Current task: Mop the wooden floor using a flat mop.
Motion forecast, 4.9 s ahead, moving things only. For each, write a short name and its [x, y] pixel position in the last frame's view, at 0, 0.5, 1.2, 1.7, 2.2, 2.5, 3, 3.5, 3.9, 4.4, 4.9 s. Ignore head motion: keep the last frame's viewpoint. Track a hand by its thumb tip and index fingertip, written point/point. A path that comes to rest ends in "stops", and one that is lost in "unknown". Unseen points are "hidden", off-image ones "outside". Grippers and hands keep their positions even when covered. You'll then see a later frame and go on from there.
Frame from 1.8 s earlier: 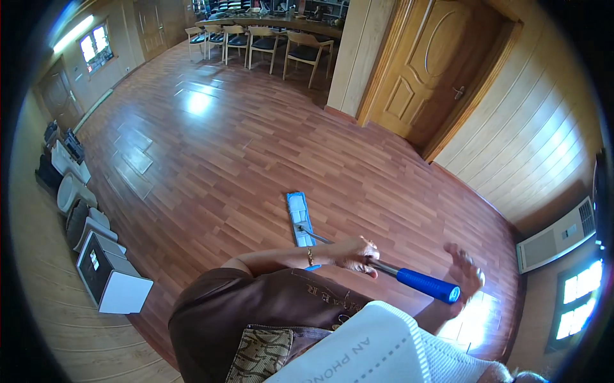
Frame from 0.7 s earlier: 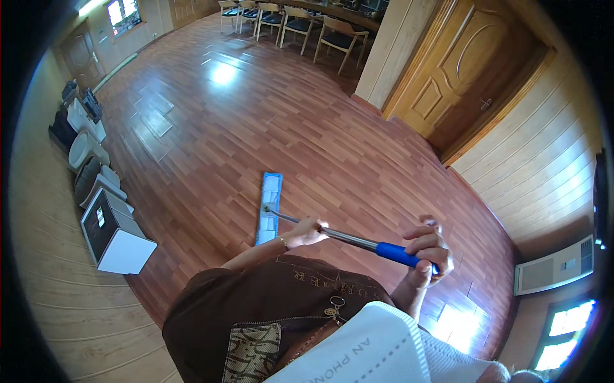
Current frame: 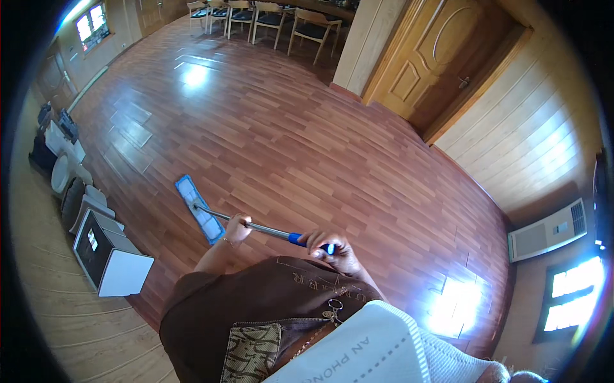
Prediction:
blue flat mop with metal handle: [223, 216] [241, 229] [314, 301] [264, 280] [176, 218] [177, 208] [240, 218] [364, 213] [401, 194] [388, 166] [367, 135]
left hand: [252, 225]/[247, 227] [267, 236]/[264, 238] [334, 332]/[333, 326] [304, 319]/[300, 311] [216, 236]/[214, 235] [203, 222]/[203, 223] [262, 229]/[263, 229] [352, 244]/[354, 245] [387, 229]/[385, 230] [385, 202]/[385, 195] [372, 162]/[370, 157]
right hand: [319, 255]/[318, 254] [326, 295]/[331, 292] outside outside [208, 292]/[210, 289] [205, 266]/[208, 266] [294, 288]/[298, 286] [414, 322]/[413, 303] [441, 264]/[436, 268] [440, 222]/[436, 224] [429, 172]/[427, 176]

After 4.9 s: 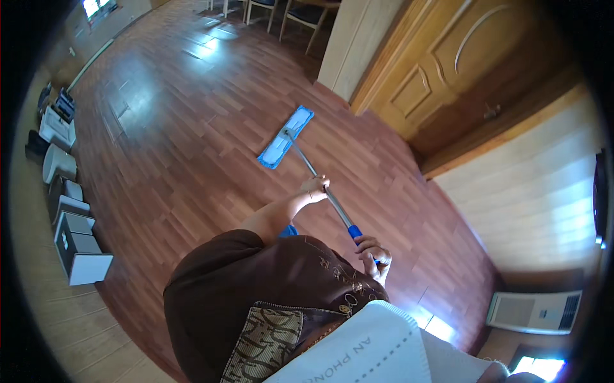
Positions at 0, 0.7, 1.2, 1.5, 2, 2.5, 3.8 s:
blue flat mop with metal handle: [310, 168] [301, 105] [287, 79] [277, 65] [254, 48] [253, 34] [215, 23]
left hand: [326, 195]/[324, 188] [317, 134]/[317, 131] [300, 108]/[298, 105] [288, 93]/[289, 90] [270, 74]/[269, 72] [276, 55]/[274, 55] [225, 44]/[225, 43]
right hand: [364, 255]/[361, 258] [369, 133]/[361, 141] [353, 89]/[351, 85] [336, 71]/[338, 67] [298, 36]/[298, 37] [306, 12]/[306, 15] [240, 12]/[241, 10]

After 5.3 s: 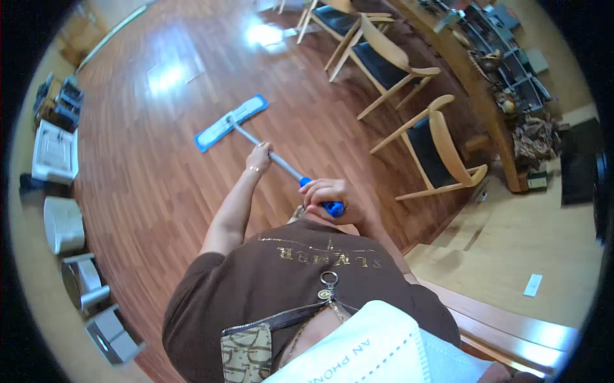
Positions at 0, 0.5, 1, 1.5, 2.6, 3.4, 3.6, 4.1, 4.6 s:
blue flat mop with metal handle: [252, 139] [294, 133] [282, 105] [248, 95] [244, 113] [249, 92] [252, 88] [228, 57] [241, 43]
left hand: [270, 154]/[271, 151] [309, 157]/[310, 156] [302, 129]/[304, 127] [265, 119]/[266, 117] [278, 136]/[277, 136] [287, 125]/[287, 121] [289, 118]/[291, 117] [255, 78]/[256, 78] [274, 67]/[270, 68]
right hand: [310, 210]/[316, 208] [381, 205]/[390, 204] [353, 149]/[359, 152] [279, 139]/[286, 139] [335, 142]/[338, 146] [315, 110]/[324, 118] [327, 94]/[332, 103] [277, 50]/[282, 52] [307, 17]/[313, 18]

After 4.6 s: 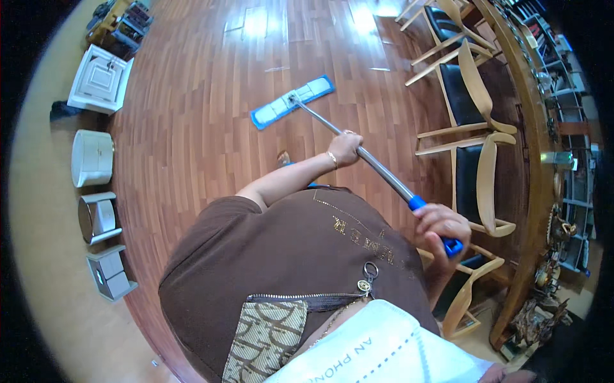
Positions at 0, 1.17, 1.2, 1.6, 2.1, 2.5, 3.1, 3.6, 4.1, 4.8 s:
blue flat mop with metal handle: [333, 128] [296, 55] [300, 54] [327, 59] [298, 38] [269, 35] [325, 17] [341, 5] outside outside
left hand: [361, 151]/[356, 150] [333, 82]/[326, 82] [337, 84]/[329, 84] [360, 106]/[363, 103] [336, 71]/[335, 69] [312, 58]/[306, 60] [363, 56]/[358, 57] [360, 44]/[363, 43] [324, 27]/[317, 27] [339, 13]/[340, 13]
right hand: [424, 236]/[430, 236] [347, 102]/[360, 100] [354, 101]/[367, 101] [378, 115]/[384, 114] [326, 71]/[333, 63] [314, 54]/[322, 47] [384, 14]/[391, 12] [365, 15]/[377, 15] [344, 5]/[351, 3] outside

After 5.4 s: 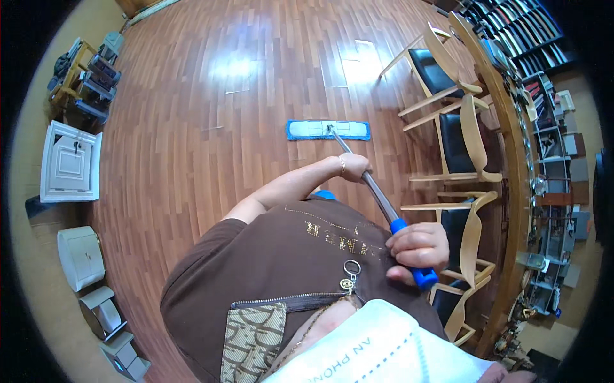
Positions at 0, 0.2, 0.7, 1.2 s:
blue flat mop with metal handle: [344, 146] [344, 126] [353, 82] [323, 96]
left hand: [361, 185]/[360, 180] [350, 158]/[358, 142] [364, 126]/[362, 82] [322, 134]/[314, 134]
right hand: [386, 275]/[399, 259] [382, 218]/[397, 205] [340, 100]/[342, 87] [302, 123]/[297, 113]

